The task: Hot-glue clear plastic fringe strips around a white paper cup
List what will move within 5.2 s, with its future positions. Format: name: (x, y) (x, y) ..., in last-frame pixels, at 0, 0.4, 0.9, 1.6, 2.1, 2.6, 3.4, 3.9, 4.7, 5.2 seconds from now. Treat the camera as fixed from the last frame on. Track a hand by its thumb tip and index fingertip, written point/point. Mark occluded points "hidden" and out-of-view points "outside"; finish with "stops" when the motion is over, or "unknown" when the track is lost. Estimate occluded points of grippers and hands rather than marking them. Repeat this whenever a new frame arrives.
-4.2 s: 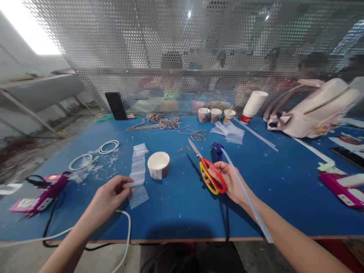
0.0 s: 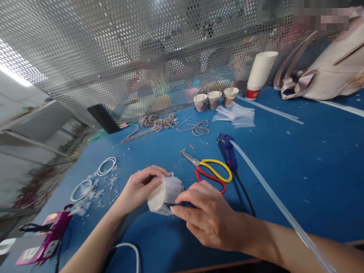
white paper cup: (161, 196) (162, 190) (171, 198) (176, 199) (176, 197) (173, 197) (170, 189) (170, 191) (180, 198) (179, 199)
clear plastic fringe strip: (172, 193) (172, 186) (176, 187) (174, 182) (168, 181) (169, 178) (177, 172) (177, 175) (175, 178) (174, 177)
left hand: (162, 177)/(165, 180) (155, 178)/(162, 180) (160, 189)/(169, 190) (168, 185)/(168, 187) (161, 181)/(166, 181) (160, 178)/(164, 178) (161, 173)/(163, 175) (164, 175)/(164, 179) (169, 183)/(165, 189) (169, 184)/(165, 189)
right hand: (186, 213)/(173, 212) (193, 184)/(184, 179) (182, 190)/(184, 177) (187, 186)/(185, 189) (187, 179)/(184, 183) (186, 177)/(183, 182) (190, 172)/(189, 171) (189, 180)/(183, 183) (188, 178)/(184, 176) (187, 179)/(182, 177)

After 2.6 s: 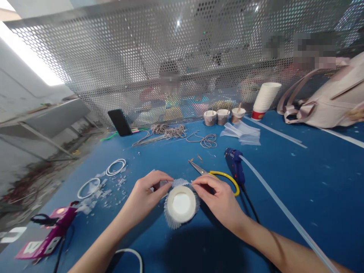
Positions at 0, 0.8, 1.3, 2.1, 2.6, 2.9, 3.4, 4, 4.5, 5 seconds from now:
white paper cup: (182, 204) (178, 196) (179, 197) (187, 206) (187, 206) (188, 207) (190, 207) (190, 207) (189, 207) (186, 209)
clear plastic fringe strip: (179, 184) (187, 180) (186, 182) (184, 185) (184, 184) (183, 185) (175, 194) (175, 196) (174, 198) (186, 186)
left hand: (171, 183)/(174, 184) (171, 178)/(173, 180) (174, 181)/(173, 185) (179, 189)/(173, 195) (179, 190)/(174, 195) (180, 191)/(175, 195) (168, 197)/(174, 190) (170, 193)/(174, 199) (170, 201)/(174, 192) (182, 186)/(188, 188)
right hand: (196, 184)/(192, 189) (200, 180)/(198, 179) (199, 189)/(193, 190) (197, 186)/(193, 184) (197, 187)/(192, 184) (197, 188)/(190, 182) (198, 187)/(192, 182) (200, 186)/(194, 183) (198, 187)/(193, 184) (194, 192)/(191, 182)

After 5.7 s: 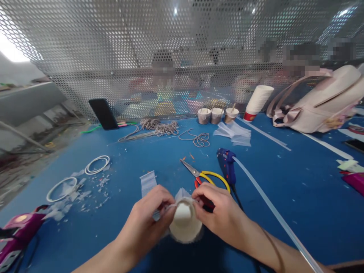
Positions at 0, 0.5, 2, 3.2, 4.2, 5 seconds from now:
white paper cup: (185, 221) (184, 213) (187, 210) (187, 209) (183, 216) (182, 214)
clear plastic fringe strip: (182, 196) (180, 190) (186, 227) (187, 227) (179, 234) (179, 231)
blue hot glue gun: (226, 165) (226, 165) (226, 165) (242, 185) (206, 233) (202, 228)
left hand: (172, 204)/(173, 211) (171, 192)/(175, 195) (164, 182)/(165, 186) (179, 194)/(184, 191) (171, 202)/(178, 200) (169, 200)/(176, 207)
right hand: (197, 202)/(193, 205) (195, 196)/(193, 197) (206, 201)/(198, 188) (235, 193)/(233, 192) (222, 236)/(216, 239) (225, 227)/(215, 234)

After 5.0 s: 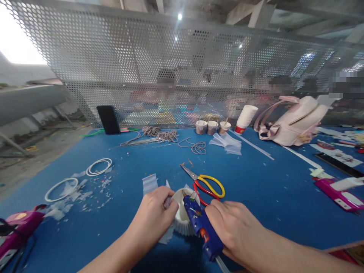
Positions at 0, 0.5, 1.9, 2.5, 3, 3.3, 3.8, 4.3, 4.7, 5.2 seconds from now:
blue hot glue gun: (201, 225) (197, 227) (194, 229) (195, 231) (195, 228) (197, 229) (229, 168) (222, 167) stops
left hand: (172, 199)/(177, 206) (173, 198)/(177, 207) (173, 198)/(176, 207) (174, 199)/(177, 207) (173, 199)/(177, 206) (174, 199)/(178, 206) (172, 195)/(177, 193) (175, 185)/(175, 186) (159, 183)/(157, 161) (173, 178)/(176, 180)
right hand: (222, 223)/(213, 231) (218, 223)/(210, 232) (217, 224)/(209, 235) (219, 228)/(210, 237) (219, 226)/(209, 234) (218, 223)/(209, 229) (220, 171)/(225, 179) (216, 172)/(217, 170) (267, 208)/(268, 209) (200, 181)/(194, 175)

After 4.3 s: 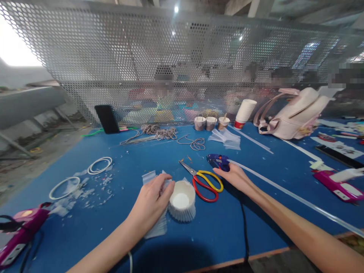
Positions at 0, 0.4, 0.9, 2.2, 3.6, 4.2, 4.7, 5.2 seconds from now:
left hand: (173, 181)/(174, 182) (158, 180)/(155, 158) (171, 174)/(175, 176) (173, 182)/(177, 183) (174, 184)/(181, 184) (173, 188)/(183, 185) stops
right hand: (214, 167)/(216, 165) (265, 201)/(266, 202) (198, 176)/(192, 171) (184, 178)/(182, 184) (185, 181)/(182, 186) (186, 183)/(183, 188) (187, 182)/(182, 187) (183, 182)/(181, 188)

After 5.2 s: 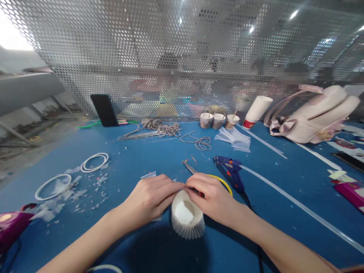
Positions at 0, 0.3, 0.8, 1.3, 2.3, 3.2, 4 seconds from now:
left hand: (177, 194)/(185, 189) (176, 193)/(182, 193) (174, 193)/(180, 196) (176, 192)/(182, 198) (178, 192)/(179, 196) stops
right hand: (187, 188)/(184, 195) (188, 190)/(183, 194) (189, 191)/(182, 193) (190, 193)/(186, 198) (184, 192)/(182, 193) (190, 196)/(183, 186) (190, 191)/(188, 194)

